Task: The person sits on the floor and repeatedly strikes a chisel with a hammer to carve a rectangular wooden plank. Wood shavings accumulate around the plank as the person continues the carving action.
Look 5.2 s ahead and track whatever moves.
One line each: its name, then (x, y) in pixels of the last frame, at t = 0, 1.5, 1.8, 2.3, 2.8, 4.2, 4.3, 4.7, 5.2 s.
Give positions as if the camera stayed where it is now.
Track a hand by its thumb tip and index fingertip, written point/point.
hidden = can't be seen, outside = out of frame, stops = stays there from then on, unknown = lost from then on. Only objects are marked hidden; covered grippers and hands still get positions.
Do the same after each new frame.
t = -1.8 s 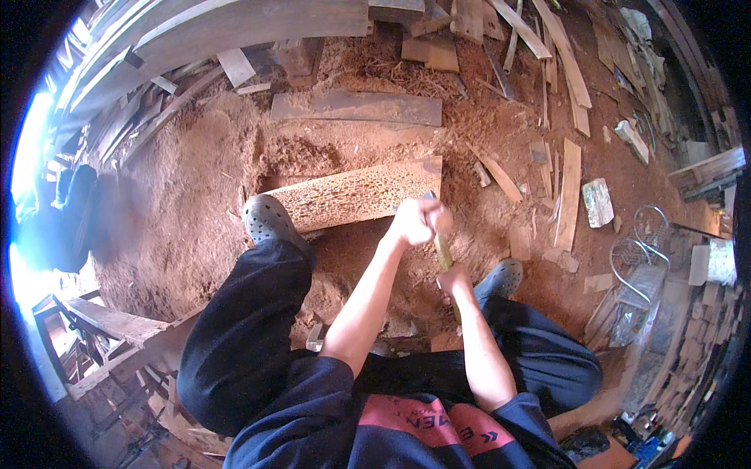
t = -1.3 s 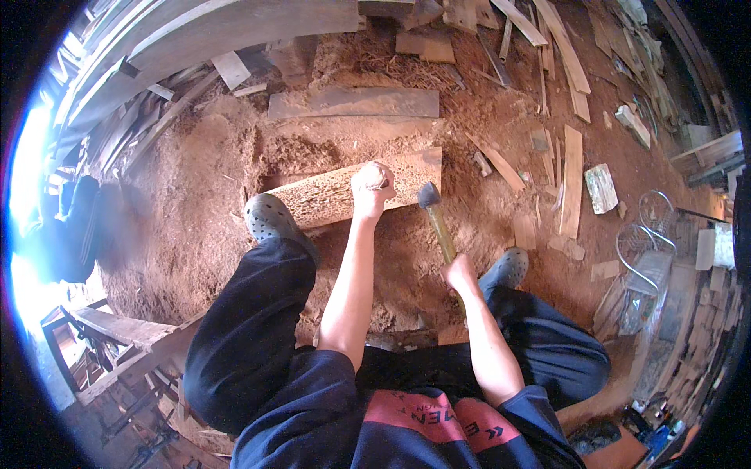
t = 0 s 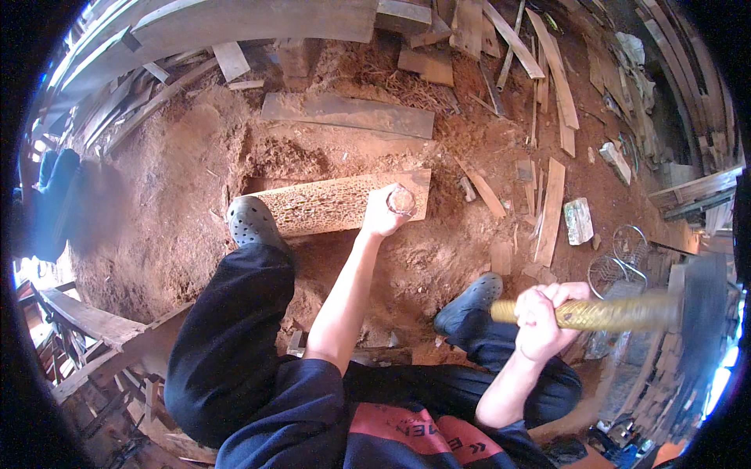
hammer with wooden handle: (634, 313) (425, 250) (428, 265) (418, 250) (429, 244) (442, 231) (438, 237) (424, 251) (422, 252)
chisel with round wooden handle: (400, 202) (348, 191) (435, 222) (367, 193) (378, 192) (393, 196) (390, 195) (330, 202) (350, 188)
left hand: (416, 211)/(405, 203) (357, 187)/(348, 179) (435, 235)/(441, 213) (384, 207)/(379, 198) (392, 206)/(387, 196) (399, 210)/(394, 197) (398, 210)/(395, 196) (329, 200)/(319, 193) (367, 201)/(363, 194)
right hand: (534, 292)/(555, 297) (427, 286)/(431, 286) (422, 288)/(425, 291) (410, 281)/(421, 285) (420, 280)/(427, 285) (440, 277)/(450, 273) (431, 283)/(440, 284) (429, 287)/(431, 291) (426, 285)/(430, 285)

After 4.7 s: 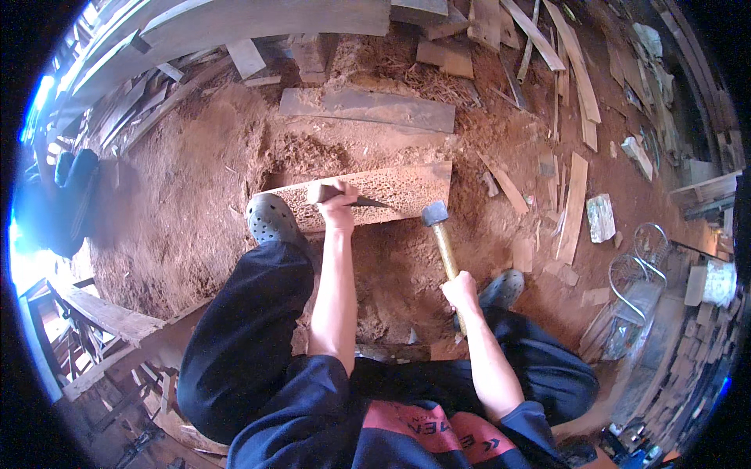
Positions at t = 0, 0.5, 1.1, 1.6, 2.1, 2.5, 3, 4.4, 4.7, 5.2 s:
hammer with wooden handle: (445, 247) (443, 248) (443, 249) (445, 245) (585, 247) (464, 223) (449, 228) (440, 248) (447, 247) (513, 254)
chisel with round wooden handle: (349, 198) (369, 184) (382, 187) (392, 187) (397, 192) (415, 200) (406, 202) (419, 199) (421, 197) (424, 191)
left hand: (348, 196)/(338, 190) (387, 198)/(382, 191) (398, 203)/(394, 196) (405, 205)/(401, 194) (405, 208)/(403, 195) (419, 209)/(418, 195) (416, 213)/(412, 201) (428, 206)/(426, 196) (430, 208)/(427, 197) (432, 202)/(429, 191)
right hand: (449, 284)/(451, 288) (446, 282)/(451, 282) (448, 283)/(450, 285) (444, 283)/(446, 282) (510, 287)/(529, 285) (465, 272)/(473, 269) (458, 274)/(467, 273) (428, 282)/(442, 290) (437, 281)/(445, 285) (477, 283)/(484, 287)

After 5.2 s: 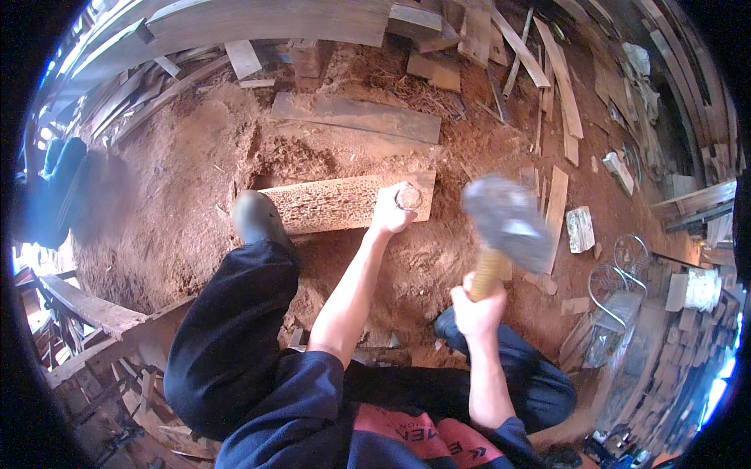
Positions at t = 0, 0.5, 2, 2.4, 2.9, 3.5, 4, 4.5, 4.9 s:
hammer with wooden handle: (493, 258) (438, 245) (439, 239) (426, 254) (428, 253) (419, 256) (419, 249) (498, 241) (474, 231)
chisel with round wooden handle: (407, 198) (404, 199) (403, 196) (398, 194) (329, 136) (395, 180) (414, 190) stops
left hand: (415, 209)/(412, 198) (417, 208)/(414, 200) (412, 206)/(411, 197) (410, 201)/(410, 200) (348, 147)/(345, 134) (419, 191)/(407, 183) (436, 200)/(424, 191) (423, 198)/(416, 189) (418, 197)/(418, 191)
right hand: (458, 285)/(465, 289) (438, 290)/(448, 286) (422, 290)/(427, 285) (416, 292)/(417, 295) (417, 290)/(420, 294) (409, 283)/(414, 293) (417, 277)/(425, 278) (459, 278)/(469, 278) (450, 276)/(457, 275)

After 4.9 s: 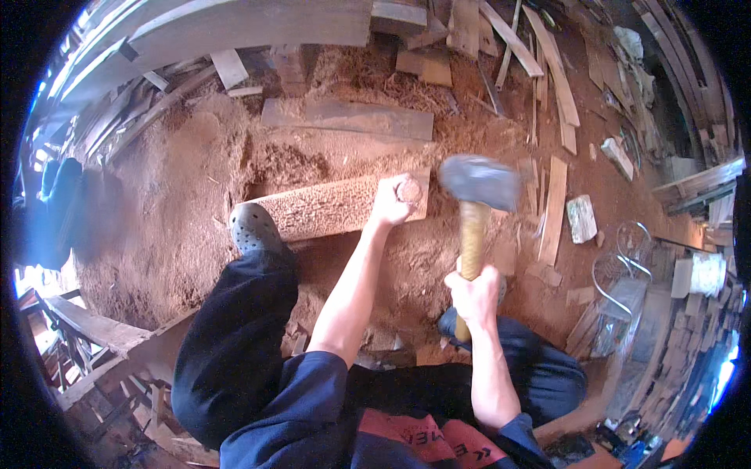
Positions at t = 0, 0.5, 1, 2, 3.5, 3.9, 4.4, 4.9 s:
hammer with wooden handle: (473, 230) (452, 230) (457, 225) (433, 252) (429, 253) (481, 259) (438, 226) (484, 240)
chisel with round wooden handle: (407, 191) (410, 188) (408, 190) (392, 179) (393, 191) (402, 192) stops
right hand: (450, 277)/(458, 275) (448, 265)/(458, 261) (441, 263)/(449, 258) (425, 283)/(426, 287) (416, 284)/(420, 282) (449, 275)/(456, 277) (446, 274)/(454, 269) (450, 273)/(456, 267)

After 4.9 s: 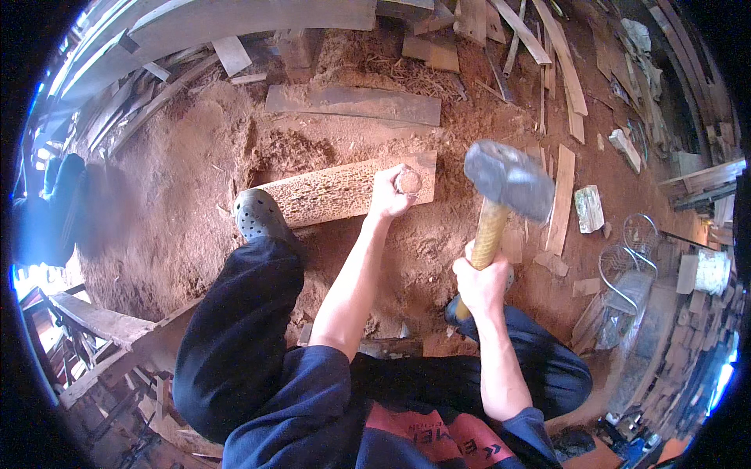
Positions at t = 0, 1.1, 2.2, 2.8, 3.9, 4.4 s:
hammer with wooden handle: (492, 227) (419, 263) (428, 239) (431, 242) (454, 206) (456, 221)
chisel with round wooden handle: (406, 182) (365, 171) (362, 162) (394, 188) (395, 190) (403, 187)
left hand: (412, 188)/(411, 184) (382, 179)/(373, 171) (385, 172)/(376, 166) (407, 200)/(403, 191) (402, 193)/(400, 192) (415, 197)/(413, 188)
right hand: (458, 261)/(463, 255) (423, 295)/(428, 296) (424, 273)/(427, 277) (419, 270)/(424, 270) (459, 254)/(464, 247) (453, 252)/(459, 249)

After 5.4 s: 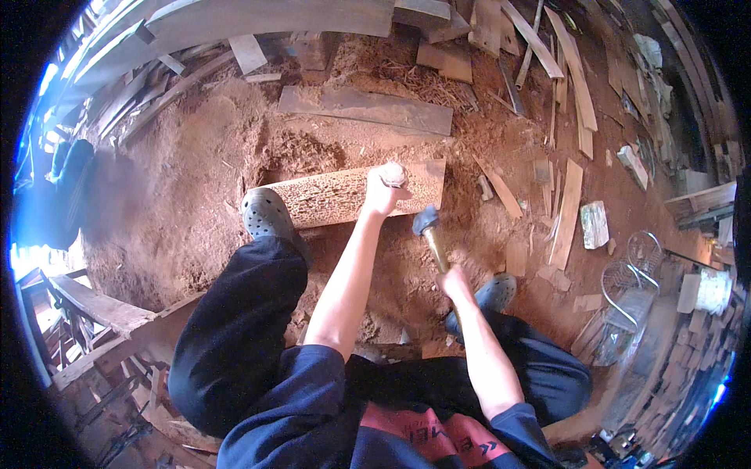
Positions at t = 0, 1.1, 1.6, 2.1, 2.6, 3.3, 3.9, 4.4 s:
hammer with wooden handle: (437, 250) (443, 239) (437, 238) (431, 238) (492, 221) (479, 223) (484, 228) (459, 231)
chisel with round wooden handle: (393, 177) (331, 118) (378, 166) (395, 171) (420, 169) (425, 172) (424, 173) (416, 163)
left hand: (409, 193)/(402, 188) (361, 125)/(346, 114) (407, 171)/(395, 160) (418, 181)/(410, 175) (432, 180)/(423, 174) (435, 178)/(435, 170) (431, 175)/(432, 170) (427, 172)/(425, 164)
right hand: (443, 278)/(446, 277) (444, 268)/(445, 276) (441, 269)/(445, 274) (426, 257)/(436, 257) (464, 262)/(476, 255) (455, 245)/(464, 241) (447, 248)/(457, 244) (440, 266)/(444, 265)

